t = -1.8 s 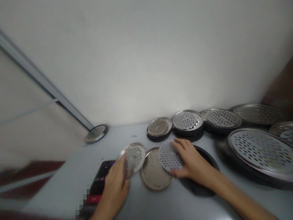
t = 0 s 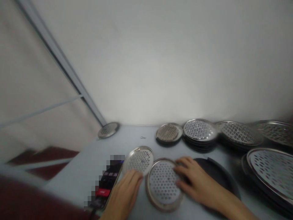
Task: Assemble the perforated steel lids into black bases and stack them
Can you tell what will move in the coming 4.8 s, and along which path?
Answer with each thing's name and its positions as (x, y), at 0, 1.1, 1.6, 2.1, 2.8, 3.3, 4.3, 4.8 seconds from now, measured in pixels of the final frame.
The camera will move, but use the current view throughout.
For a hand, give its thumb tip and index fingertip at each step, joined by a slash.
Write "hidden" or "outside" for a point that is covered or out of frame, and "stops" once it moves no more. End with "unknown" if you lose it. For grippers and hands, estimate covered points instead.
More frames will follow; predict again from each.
perforated steel lid: (139, 163) (136, 145) (164, 176) (153, 169) (163, 177) (156, 176) (167, 189) (170, 190)
shallow steel dish: (165, 185) (165, 185) (165, 185) (165, 185) (165, 185) (165, 185) (166, 217) hidden
left hand: (139, 179)/(143, 179) (130, 164)/(128, 161) (142, 200)/(149, 191) (140, 182)/(136, 172) (146, 175)/(143, 165) (143, 175)/(141, 169) (152, 186)/(151, 175) outside/(161, 179)
right hand: (177, 181)/(172, 173) (182, 169)/(174, 164) (188, 163)/(181, 161) (184, 170)/(177, 150) (182, 214)/(171, 162) (180, 204)/(170, 164) (182, 219)/(169, 165) (186, 192)/(178, 158)

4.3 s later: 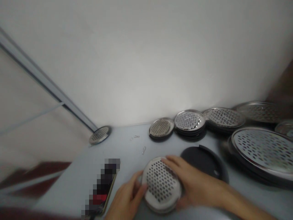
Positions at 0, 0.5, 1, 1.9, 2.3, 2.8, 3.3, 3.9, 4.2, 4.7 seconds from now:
perforated steel lid: (161, 183) (164, 183) (164, 183) (181, 183) stops
black round base: (204, 167) (204, 167) (203, 172) (200, 202) stops
small metal ring clip: (144, 150) (144, 150) (144, 150) (144, 150) (144, 151) (145, 151) (176, 153) hidden hidden hidden
small wire hook: (131, 139) (131, 139) (131, 139) (131, 139) hidden hidden hidden (134, 138) (134, 138) (177, 140)
left hand: (147, 183)/(147, 173) outside/(156, 175) (160, 217)/(156, 174) outside/(175, 175) (146, 154)/(148, 149) (143, 153)/(146, 150) (176, 149)/(173, 149) (135, 140)/(133, 140) (136, 135)/(133, 137) (176, 138)/(176, 141)
right hand: (178, 209)/(162, 160) (179, 183)/(170, 151) (203, 150)/(199, 146) (183, 141)/(181, 151) (180, 147)/(179, 153) (181, 146)/(181, 152) (175, 155)/(174, 157) (179, 147)/(179, 147) (179, 146)/(180, 145) (178, 147)/(185, 147)

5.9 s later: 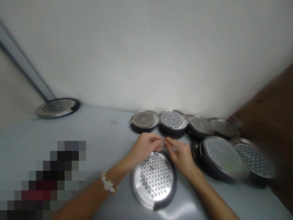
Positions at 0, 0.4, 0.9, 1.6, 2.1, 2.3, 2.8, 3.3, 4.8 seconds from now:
left hand: (163, 141)/(164, 142) (164, 141)/(164, 140) (163, 140)/(163, 140) (166, 141)/(165, 140) (165, 143)/(167, 146) (168, 144)/(169, 146) (168, 146)/(169, 148) (162, 147)/(161, 148) (161, 145)/(159, 148)
right hand: (166, 143)/(162, 142) (165, 144)/(159, 142) (164, 141)/(162, 142) (166, 139)/(166, 146) (166, 139)/(165, 141) (164, 141)/(163, 143) (163, 144)/(163, 147) (165, 147)/(162, 141) (167, 145)/(165, 147)

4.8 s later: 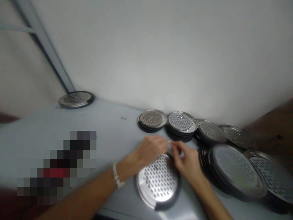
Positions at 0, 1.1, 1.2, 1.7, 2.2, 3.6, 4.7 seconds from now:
black round base: (175, 196) (175, 196) (175, 196) (175, 196) (175, 196) (173, 192) (161, 161)
small metal ring clip: (170, 143) hidden hidden hidden (170, 144) hidden (158, 178)
left hand: (167, 145)/(165, 148) (170, 142)/(165, 145) (171, 143)/(166, 146) (170, 145)/(168, 147) (167, 145)/(167, 147) (147, 206)/(166, 175) (143, 169)/(150, 162)
right hand: (174, 146)/(171, 148) (172, 143)/(170, 148) (174, 142)/(171, 146) (174, 143)/(173, 147) (172, 143)/(171, 149) (186, 191)/(179, 194) (161, 184)/(154, 181)

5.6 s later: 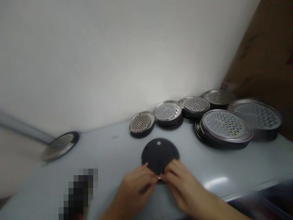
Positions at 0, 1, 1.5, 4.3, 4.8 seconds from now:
beige perforated disc: (141, 122) (141, 122) (141, 122) (139, 124) (165, 153)
perforated steel lid: (142, 122) (142, 122) (142, 122) (140, 124) (167, 153)
black round base: (142, 134) (142, 134) (142, 134) (148, 134) (182, 170)
left hand: (153, 179)/(159, 184) (153, 179)/(160, 183) (155, 177)/(160, 184) (142, 140)/(143, 138) (175, 176)/(182, 167)

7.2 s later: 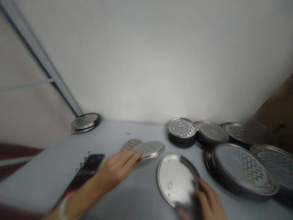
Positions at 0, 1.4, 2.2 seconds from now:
perforated steel lid: (148, 150) (133, 185) (116, 181)
black round base: (194, 183) (195, 191) (187, 171)
shallow steel dish: (177, 181) (177, 179) (156, 181)
left hand: (132, 160)/(140, 155) (161, 204)/(167, 190) (148, 193)/(151, 193)
right hand: (180, 206)/(191, 195) (185, 206)/(189, 195) (174, 197)/(172, 188)

